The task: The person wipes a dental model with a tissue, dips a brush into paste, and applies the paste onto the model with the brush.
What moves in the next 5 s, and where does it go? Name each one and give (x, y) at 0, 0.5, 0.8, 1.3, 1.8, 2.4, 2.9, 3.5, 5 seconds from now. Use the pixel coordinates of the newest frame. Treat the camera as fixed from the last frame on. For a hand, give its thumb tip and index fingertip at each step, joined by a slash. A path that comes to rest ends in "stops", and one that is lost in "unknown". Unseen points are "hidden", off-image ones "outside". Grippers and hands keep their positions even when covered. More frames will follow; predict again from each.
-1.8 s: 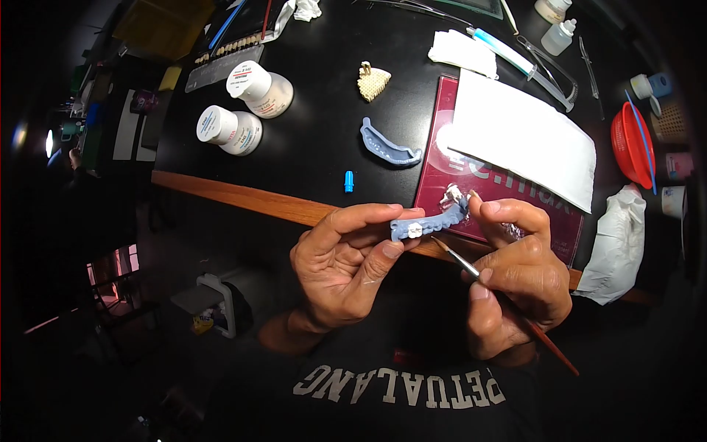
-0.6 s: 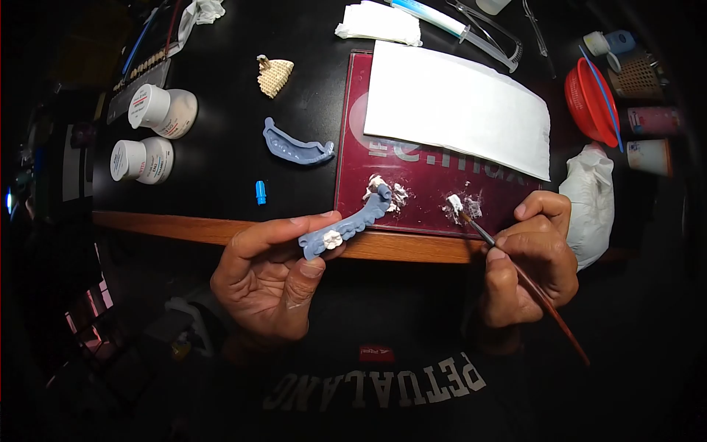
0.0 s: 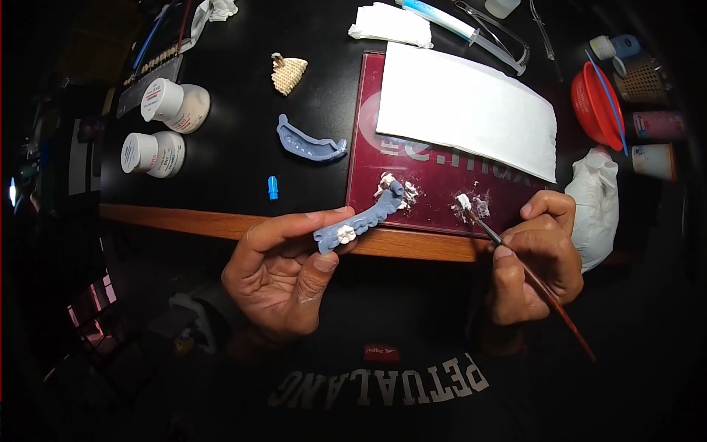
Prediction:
thin brush with red-brown handle: (530, 276) (446, 314) (434, 311) stops
right hand: (508, 254)/(516, 244) (415, 295)/(431, 289) (393, 288)/(412, 283) (391, 288)/(410, 284) (392, 283)/(407, 282) (391, 285)/(408, 280) (395, 284)/(414, 281) (390, 282)/(410, 280) (389, 288)/(409, 281)

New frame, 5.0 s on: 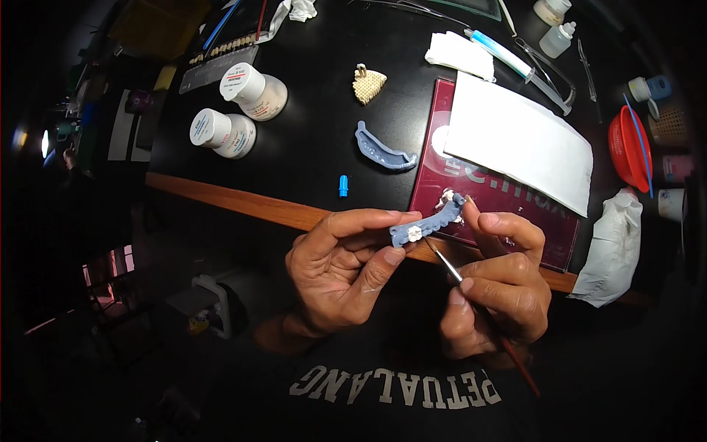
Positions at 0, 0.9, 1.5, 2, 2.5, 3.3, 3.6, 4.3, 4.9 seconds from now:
blue dental model with white tooth: (432, 224) (433, 225) (431, 225) (428, 239) (410, 236) (414, 235) (416, 234) (413, 231) (422, 233)
thin brush with red-brown handle: (483, 311) (481, 312) (481, 311) (500, 309) (481, 336) (480, 337) (493, 332) (511, 320) (513, 310)
left hand: (397, 251)/(389, 212) (397, 250)/(391, 212) (398, 253)/(389, 213) (389, 246)/(382, 214) (359, 238)/(364, 221) (371, 247)/(365, 231) (371, 247)/(365, 232) (367, 241)/(362, 216) (387, 255)/(371, 237)
right hand: (448, 285)/(465, 281) (447, 283)/(464, 281) (458, 283)/(464, 281) (473, 285)/(491, 280) (445, 293)/(466, 302) (447, 294)/(467, 304) (457, 290)/(479, 298) (483, 287)/(488, 284) (484, 278)/(501, 274)

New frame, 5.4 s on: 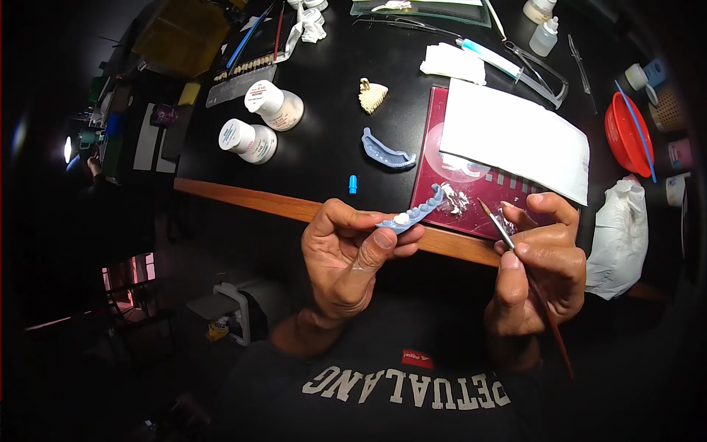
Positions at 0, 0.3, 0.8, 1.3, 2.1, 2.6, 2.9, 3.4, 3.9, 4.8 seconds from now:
thin brush with red-brown handle: (530, 281) (572, 286) (560, 285) (558, 286) (480, 291) (473, 289) stops
left hand: (381, 232)/(371, 224) (381, 238)/(364, 223) (393, 242)/(373, 225) (395, 244)/(374, 225) (401, 244)/(380, 229) (406, 246)/(383, 232) (409, 249)/(384, 234) stops
right hand: (514, 253)/(526, 244) (552, 261)/(562, 254) (539, 260)/(548, 258) (537, 260)/(547, 258) (452, 265)/(473, 261) (443, 261)/(464, 257) (443, 261)/(463, 257) (441, 260)/(462, 256) (442, 260)/(463, 258) (440, 262)/(458, 261)

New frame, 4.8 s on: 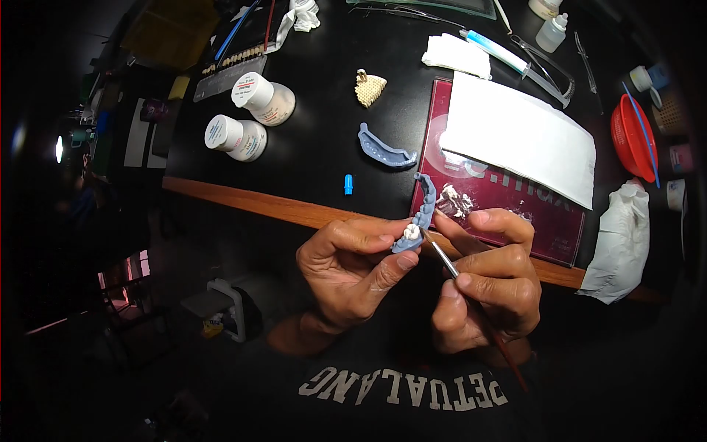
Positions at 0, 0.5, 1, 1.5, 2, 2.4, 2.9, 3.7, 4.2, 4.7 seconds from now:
thin brush with red-brown handle: (477, 308) (474, 307) (473, 307) (473, 308) (477, 307) (471, 306) (491, 307) (480, 307) (558, 306) (554, 302)
right hand: (443, 273)/(464, 274) (443, 272)/(461, 274) (443, 273)/(461, 275) (444, 271)/(460, 276) (445, 275)/(464, 278) (441, 277)/(455, 278) (457, 280)/(480, 280) (453, 279)/(483, 279) (537, 275)/(548, 272) (533, 269)/(544, 265)

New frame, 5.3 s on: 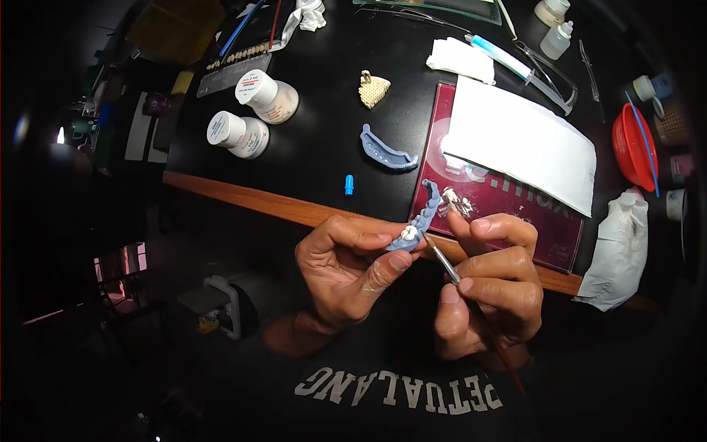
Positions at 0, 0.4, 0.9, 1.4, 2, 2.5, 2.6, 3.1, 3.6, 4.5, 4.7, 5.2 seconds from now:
thin brush with red-brown handle: (476, 309) (466, 309) (466, 308) (465, 309) (467, 309) (468, 307) (467, 307) (466, 310) (465, 312) (510, 301) (502, 306) (475, 318)
right hand: (442, 281)/(466, 279) (436, 275)/(454, 281) (436, 276)/(454, 282) (436, 274)/(454, 282) (437, 274)/(456, 282) (440, 273)/(459, 281) (439, 274)/(457, 282) (436, 274)/(455, 283) (436, 281)/(454, 287) (481, 285)/(496, 278) (472, 282)/(489, 276) (444, 285)/(466, 290)

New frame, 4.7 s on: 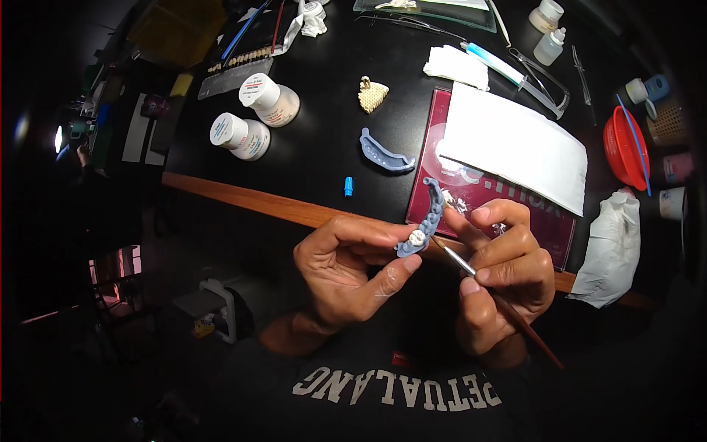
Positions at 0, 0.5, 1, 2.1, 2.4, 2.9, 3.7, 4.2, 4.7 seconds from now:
thin brush with red-brown handle: (497, 298) (471, 310) (468, 309) (468, 313) (476, 313) (502, 293) (494, 295) (495, 293) (500, 251)
left hand: (411, 265)/(389, 234) (405, 256)/(379, 219) (402, 255)/(376, 219) (399, 256)/(375, 212) (401, 254)/(375, 208) (399, 249)/(386, 213) (398, 245)/(401, 221) (401, 248)/(398, 217) (398, 259)/(383, 184)
right hand: (467, 276)/(484, 270) (441, 279)/(462, 283) (437, 278)/(458, 283) (438, 281)/(456, 286) (444, 287)/(464, 287) (473, 274)/(485, 270) (461, 265)/(475, 265) (462, 263)/(476, 263) (464, 227)/(481, 209)

